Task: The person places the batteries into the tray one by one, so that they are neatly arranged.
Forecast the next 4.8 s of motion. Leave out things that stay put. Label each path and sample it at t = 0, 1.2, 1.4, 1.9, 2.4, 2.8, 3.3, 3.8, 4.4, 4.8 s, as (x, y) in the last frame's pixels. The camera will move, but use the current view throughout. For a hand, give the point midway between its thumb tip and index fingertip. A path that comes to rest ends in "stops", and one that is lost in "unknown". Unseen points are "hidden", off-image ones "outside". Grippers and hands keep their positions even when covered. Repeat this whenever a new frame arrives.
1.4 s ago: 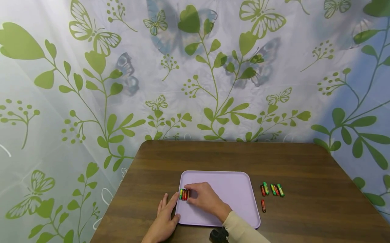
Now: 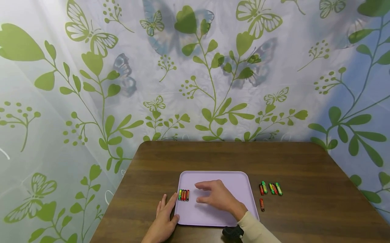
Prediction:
red and black battery: (262, 205) (262, 205) (262, 205) (262, 205) (262, 205) (261, 203) (255, 197) (235, 190) (210, 189) (198, 190)
right hand: (198, 194) (239, 197) (248, 198) (262, 201) (261, 204) (261, 204) (257, 198) (238, 191) (212, 189) (200, 191)

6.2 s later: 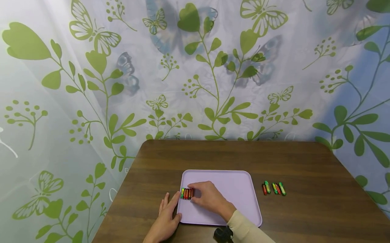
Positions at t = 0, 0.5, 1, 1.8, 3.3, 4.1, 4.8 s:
green and yellow battery: (282, 188) (282, 188) (282, 188) hidden (282, 188) (267, 184) (238, 186)
right hand: (192, 194) (200, 192) (216, 188) (257, 188) (282, 188) (268, 183) (239, 186)

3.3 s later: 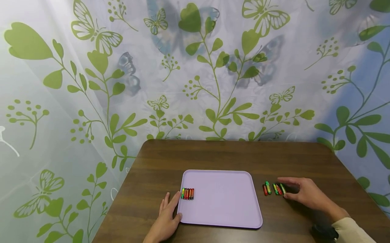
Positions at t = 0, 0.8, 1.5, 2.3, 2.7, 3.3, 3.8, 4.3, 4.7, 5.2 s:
green and yellow battery: (283, 189) (268, 185) (239, 187) (209, 192) (200, 194) (195, 193) stops
right hand: (283, 189) (270, 184) (240, 186) (211, 193) (201, 194) (195, 194) (200, 192) (211, 191) (227, 191) (246, 191)

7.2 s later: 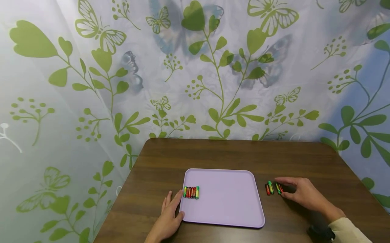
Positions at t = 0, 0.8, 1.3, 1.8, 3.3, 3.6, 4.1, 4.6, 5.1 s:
red and black battery: (281, 188) (272, 193) (243, 199) (232, 202) (193, 194) stops
left hand: (186, 204) (184, 210) (178, 215) (184, 217) (178, 204) stops
right hand: (281, 188) (273, 192) (245, 200) (232, 202) (194, 194) (196, 193) (205, 194) (221, 195) (235, 199)

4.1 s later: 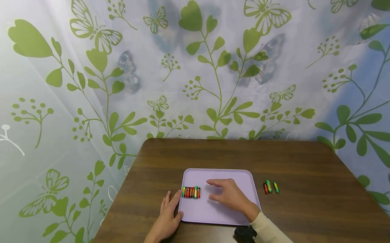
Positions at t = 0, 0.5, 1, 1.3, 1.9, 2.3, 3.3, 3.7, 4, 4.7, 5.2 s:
green and yellow battery: (276, 188) (276, 188) (276, 188) (276, 188) (276, 188) (276, 188) (275, 189) (272, 187) (262, 184) (240, 185) (225, 187)
right hand: (210, 191) (226, 190) (239, 192) (250, 192) (272, 191) (276, 189) (275, 189) (273, 187) (263, 185) (241, 186) (226, 188)

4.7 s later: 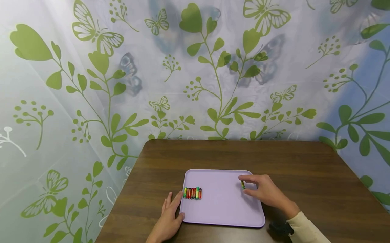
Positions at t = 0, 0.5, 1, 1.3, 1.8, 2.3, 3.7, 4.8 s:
green and yellow battery: (243, 185) (228, 188) (215, 190) (208, 190) (202, 193) stops
right hand: (244, 186) (229, 189) (215, 192) (208, 191) (203, 194) (203, 194) (251, 188) (273, 187)

